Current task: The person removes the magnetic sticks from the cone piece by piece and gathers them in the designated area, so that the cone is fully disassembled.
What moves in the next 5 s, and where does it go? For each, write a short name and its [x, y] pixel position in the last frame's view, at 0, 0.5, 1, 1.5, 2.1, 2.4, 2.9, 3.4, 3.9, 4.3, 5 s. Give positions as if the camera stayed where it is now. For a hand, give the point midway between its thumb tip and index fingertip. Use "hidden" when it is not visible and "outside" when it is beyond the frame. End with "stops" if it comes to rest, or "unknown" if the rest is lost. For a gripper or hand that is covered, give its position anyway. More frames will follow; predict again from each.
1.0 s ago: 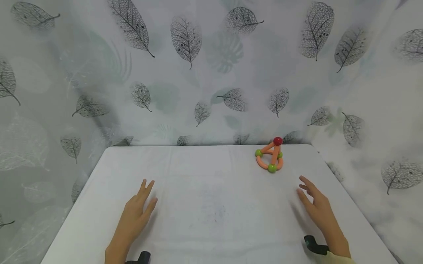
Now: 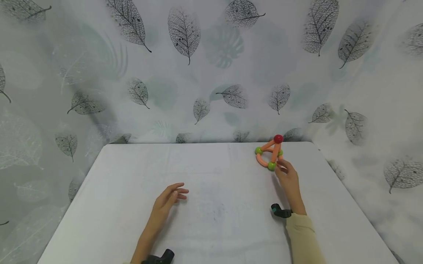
red magnetic ball: [278, 139] [278, 140] [275, 144] [265, 150] [250, 157] [242, 159] [236, 163] [231, 167] [225, 171] stops
straight orange magnetic stick: [268, 145] [268, 146] [265, 150] [255, 158] [240, 167] [233, 170] [227, 175] [223, 180] [218, 184] stops
straight orange magnetic stick: [275, 153] [275, 155] [272, 158] [265, 164] [253, 170] [246, 173] [241, 176] [236, 180] [231, 183] stops
straight orange magnetic stick: [280, 147] [280, 149] [277, 152] [262, 157] [247, 163] [241, 165] [232, 168] [226, 171] hidden hidden hidden
orange magnetic ring with green balls: [269, 158] [269, 158] [266, 162] [256, 170] [243, 176] [236, 179] [231, 183] [227, 187] [223, 190] stops
left hand: [183, 188] [193, 185] [203, 186] [213, 187] [219, 187] [219, 189] [217, 187] [216, 186] [220, 178] stops
right hand: [280, 163] [275, 164] [273, 168] [268, 175] [257, 179] [250, 182] [245, 184] [242, 188] [236, 190] [236, 190] [230, 174]

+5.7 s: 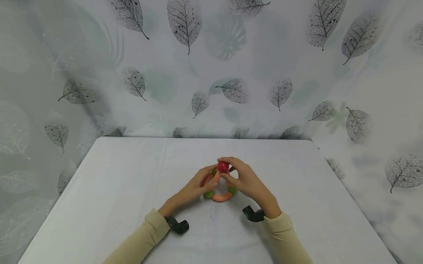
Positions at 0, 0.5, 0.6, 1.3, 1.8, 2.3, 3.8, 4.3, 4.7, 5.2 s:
red magnetic ball: [223, 167] [223, 167] [223, 167] [224, 167] [223, 166] [226, 167] [228, 164] [232, 162] [233, 162] [236, 163]
right hand: [221, 169] [222, 169] [221, 169] [222, 169] [222, 169] [224, 169] [226, 167] [231, 164] [232, 163] [237, 162]

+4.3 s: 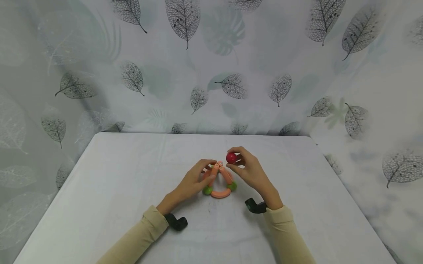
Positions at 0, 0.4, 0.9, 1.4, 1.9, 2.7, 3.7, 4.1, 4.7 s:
red magnetic ball: [231, 158] [232, 158] [235, 159] [236, 160] stops
straight orange magnetic stick: [213, 175] [213, 176] [213, 176] [213, 176] [213, 176] [212, 177] [210, 173] [212, 176] [220, 182]
straight orange magnetic stick: [226, 175] [226, 176] [226, 176] [226, 176] [227, 175] [226, 175] [221, 169] [219, 167] [218, 166]
straight orange magnetic stick: [219, 164] [220, 164] [219, 164] [219, 164] [219, 164] [219, 164] [213, 161] [209, 160] [209, 161]
orange magnetic ring with green balls: [219, 183] [219, 183] [219, 183] [219, 183] [219, 183] [219, 183] [214, 178] stops
left hand: [217, 170] [217, 175] [216, 177] [216, 177] [216, 178] [215, 182] [211, 181] [213, 183] [215, 186]
right hand: [230, 160] [231, 160] [235, 159] [237, 160] [236, 162] [242, 164] [234, 173] [230, 176] [222, 181]

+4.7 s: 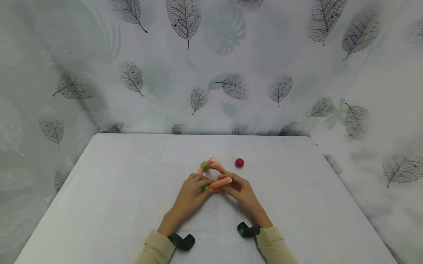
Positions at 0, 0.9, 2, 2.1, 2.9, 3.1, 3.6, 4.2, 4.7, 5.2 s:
straight orange magnetic stick: [221, 183] [221, 186] [248, 163] [251, 162] [253, 167] [252, 167] [252, 168] [249, 167] [245, 166] [245, 166]
straight orange magnetic stick: [219, 167] [219, 167] [212, 168] [212, 167] [212, 171] [209, 172] [209, 172] [209, 172] [210, 172] [212, 175]
orange magnetic ring with green balls: [213, 178] [213, 177] [206, 176] [205, 177] stops
left hand: [216, 187] [215, 188] [205, 182] [204, 182] [202, 182] [201, 181] [204, 177] [216, 181] stops
right hand: [223, 182] [221, 188] [248, 162] [251, 160] [256, 165] [256, 166] [255, 169] [251, 170] [248, 170] [250, 167]

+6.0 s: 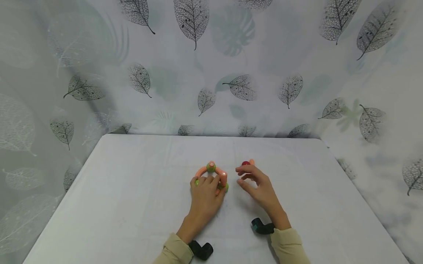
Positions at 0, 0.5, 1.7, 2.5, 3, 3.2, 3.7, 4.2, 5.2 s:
straight orange magnetic stick: [223, 179] [226, 180] [232, 179] [233, 180] [245, 173] [252, 169] [264, 164] [262, 169] [261, 172]
left hand: [225, 185] [228, 185] [226, 184] [224, 183] [223, 184] [223, 185] [222, 185] [222, 188] [220, 194]
right hand: [239, 176] [231, 179] [236, 179] [239, 180] [250, 171] [257, 166] [269, 156] [265, 162] [263, 166]

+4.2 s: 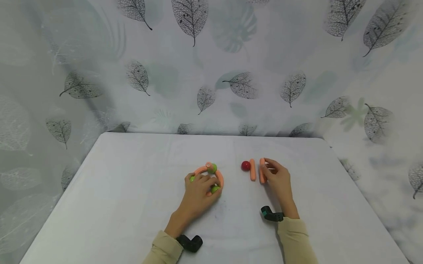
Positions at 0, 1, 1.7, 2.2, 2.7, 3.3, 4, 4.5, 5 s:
straight orange magnetic stick: [210, 165] [212, 169] [211, 169] [211, 171] [209, 175] [208, 177] [209, 176] [208, 177] [209, 180]
orange magnetic ring with green balls: [208, 181] [208, 184] [209, 185] [211, 188] [210, 193] [209, 196] stops
left hand: [221, 188] [220, 195] [211, 182] [206, 179] stops
right hand: [266, 162] [263, 166] [264, 164] [253, 163] [238, 171] [224, 179] [214, 182] [212, 181] [210, 183]

